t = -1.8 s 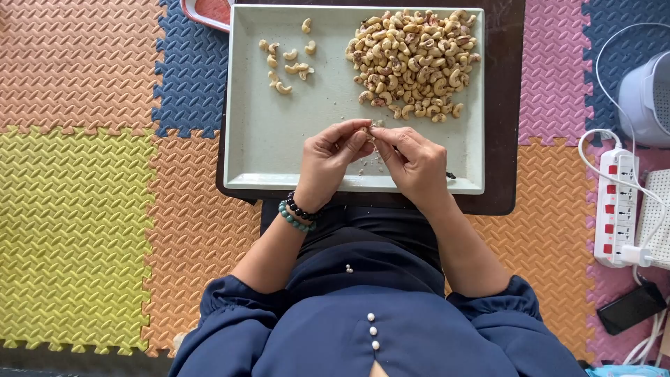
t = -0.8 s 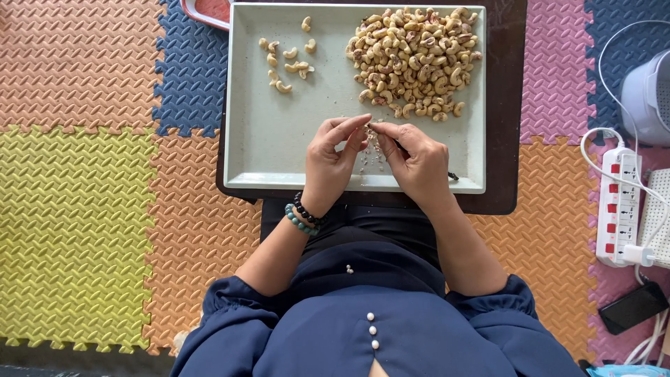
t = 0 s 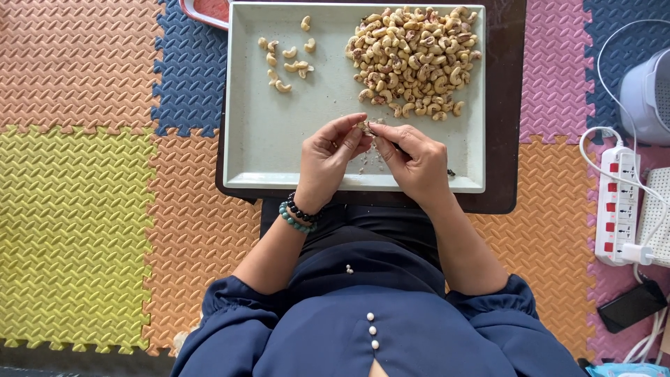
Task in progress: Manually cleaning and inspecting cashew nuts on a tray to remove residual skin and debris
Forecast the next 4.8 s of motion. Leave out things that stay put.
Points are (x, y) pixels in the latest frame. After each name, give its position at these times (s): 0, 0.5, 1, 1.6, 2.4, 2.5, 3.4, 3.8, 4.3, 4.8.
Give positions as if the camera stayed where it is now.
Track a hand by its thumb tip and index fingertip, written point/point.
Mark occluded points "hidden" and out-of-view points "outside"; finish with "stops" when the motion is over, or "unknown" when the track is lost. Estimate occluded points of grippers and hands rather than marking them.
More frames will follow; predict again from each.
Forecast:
left hand: (357, 131)/(361, 115) (362, 133)/(370, 117) (356, 131)/(363, 113) (367, 140)/(367, 117) (368, 141)/(366, 121) (370, 142)/(367, 121) (367, 135)/(369, 119) (368, 138)/(370, 122) (369, 139)/(370, 124) (363, 129)/(369, 116)

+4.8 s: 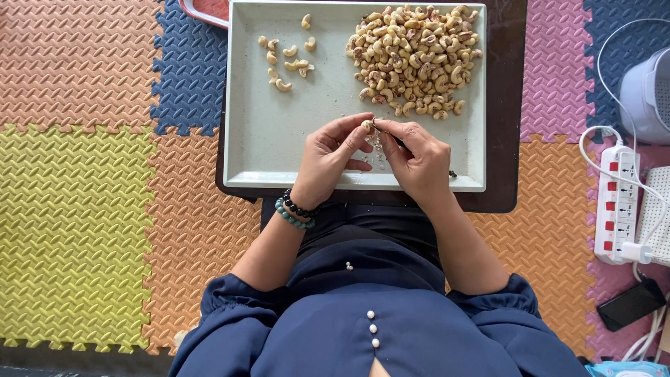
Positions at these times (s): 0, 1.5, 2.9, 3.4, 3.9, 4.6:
pale cashew nut: (367, 126) (359, 135) (359, 138) (363, 139) (363, 132) (363, 131)
left hand: (363, 127)/(368, 115) (350, 125)/(367, 125) (351, 127)/(367, 131) (353, 127)/(369, 129) (363, 139)/(369, 119) (360, 136)/(371, 118)
right hand: (382, 132)/(376, 125) (371, 143)/(366, 134) stops

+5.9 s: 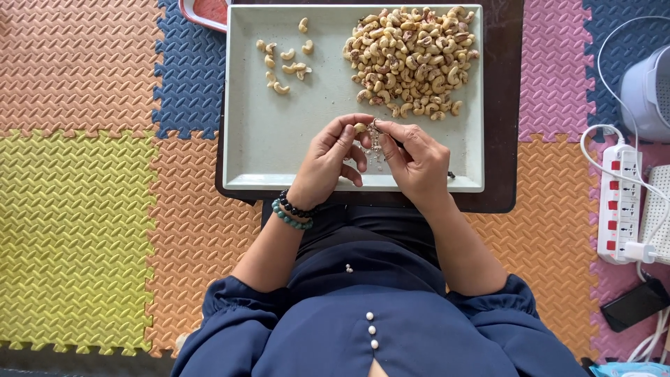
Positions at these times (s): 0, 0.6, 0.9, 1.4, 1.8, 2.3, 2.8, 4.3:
left hand: (349, 124)/(368, 115) (359, 134)/(372, 117) (361, 132)/(374, 118) (351, 125)/(372, 119) (350, 126)/(364, 119) (356, 130)/(368, 116) (351, 127)/(356, 117) (367, 139)/(366, 124)

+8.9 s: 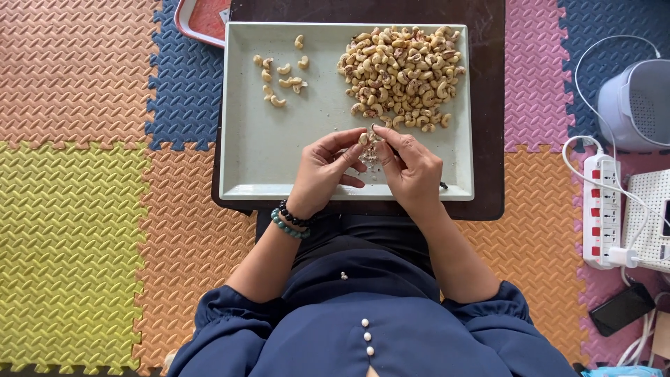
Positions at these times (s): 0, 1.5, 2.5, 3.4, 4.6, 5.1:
small dark-handled knife: (404, 159) (418, 154) (417, 160) (412, 157) (410, 147) (405, 150)
pale cashew nut: (363, 138) (294, 130) (280, 84) stops
pale cashew nut: hidden hidden hidden (349, 88) (369, 123) (364, 125)
left hand: (360, 144)/(361, 131) (294, 138)/(289, 128) (361, 107)/(369, 100) (346, 95)/(351, 79) (360, 121)/(365, 116) (361, 132)/(361, 109)
right hand: (380, 144)/(375, 132) (383, 143)/(377, 132) (380, 147)/(376, 132) (378, 143)/(374, 131) (381, 130)/(377, 118) (370, 135)/(370, 119)

